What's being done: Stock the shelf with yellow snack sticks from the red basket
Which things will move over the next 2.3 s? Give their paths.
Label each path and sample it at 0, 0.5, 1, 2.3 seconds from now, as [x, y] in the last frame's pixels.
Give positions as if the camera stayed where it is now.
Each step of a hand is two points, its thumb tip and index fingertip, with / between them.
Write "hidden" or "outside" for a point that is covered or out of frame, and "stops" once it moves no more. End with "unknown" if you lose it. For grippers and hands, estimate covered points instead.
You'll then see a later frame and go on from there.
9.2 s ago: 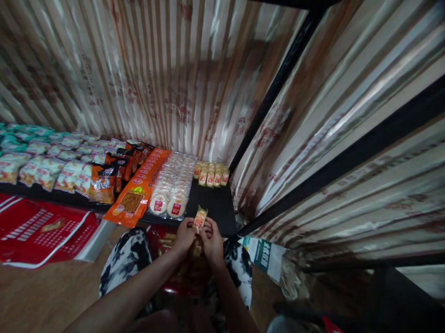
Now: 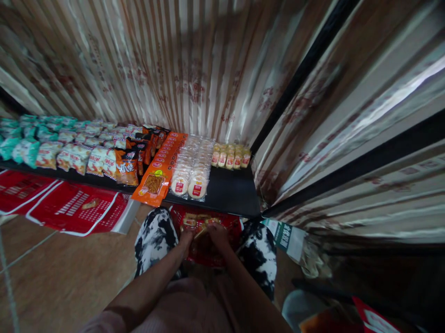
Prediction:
yellow snack stick packet: [201, 232] [209, 231] [216, 220] [236, 191]
left hand: [197, 233]/[199, 231] [211, 238]/[209, 235] [217, 229]/[215, 221] [234, 198]/[235, 193]
right hand: [210, 226]/[206, 229] [217, 224]/[212, 223] [225, 215]/[220, 209] [241, 201]/[240, 194]

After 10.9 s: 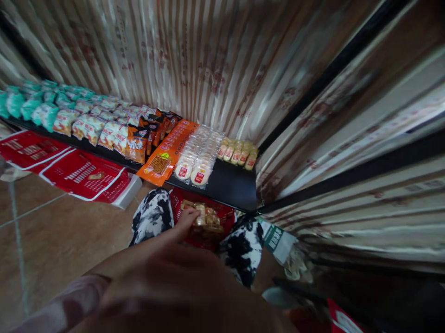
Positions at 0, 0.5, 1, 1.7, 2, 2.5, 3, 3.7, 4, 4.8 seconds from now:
yellow snack stick packet: hidden hidden [203, 207] [208, 206] [210, 206] [214, 203] [223, 203] [233, 186] [236, 181] [241, 172]
left hand: [201, 213]/[199, 219] [200, 216]/[195, 221] [200, 209]/[200, 210] [203, 199]/[206, 203] [204, 197]/[208, 202] [208, 199]/[209, 199] [222, 208]/[219, 203] [233, 193]/[228, 189] [233, 187]/[232, 184] [236, 178]/[236, 176]

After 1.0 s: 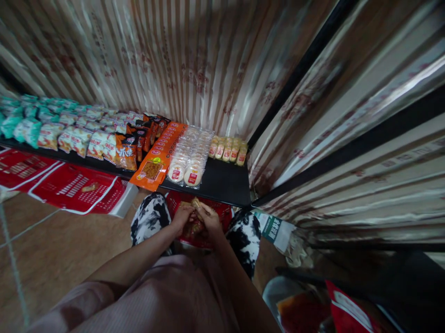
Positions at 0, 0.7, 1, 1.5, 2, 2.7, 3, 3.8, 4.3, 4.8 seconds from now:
yellow snack stick packet: [198, 206] [202, 206] [204, 205] [208, 201] [216, 200] [225, 183] [227, 178] [232, 168] [236, 161] [235, 158]
left hand: [195, 209]/[195, 210] [197, 199]/[200, 202] [198, 197]/[202, 201] [201, 198]/[203, 199] [216, 206]/[213, 201] [226, 189]/[221, 186] [225, 184]/[224, 181] [228, 174]/[228, 172] [229, 170]/[233, 164] [231, 166]/[234, 162]
right hand: [198, 207]/[198, 203] [202, 210]/[200, 200] [205, 210]/[201, 201] [214, 205]/[219, 197] [223, 192]/[226, 187] [226, 190]/[227, 185] [229, 185]/[229, 180] [233, 175]/[234, 170] [234, 170]/[239, 163] [233, 170]/[236, 163]

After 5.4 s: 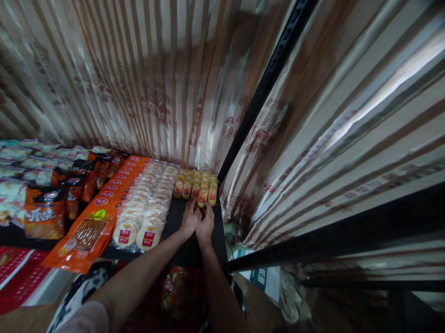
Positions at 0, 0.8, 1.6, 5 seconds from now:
left hand: [199, 210]/[200, 201] [198, 211]/[203, 205] [197, 213]/[203, 209] [154, 283]/[157, 280]

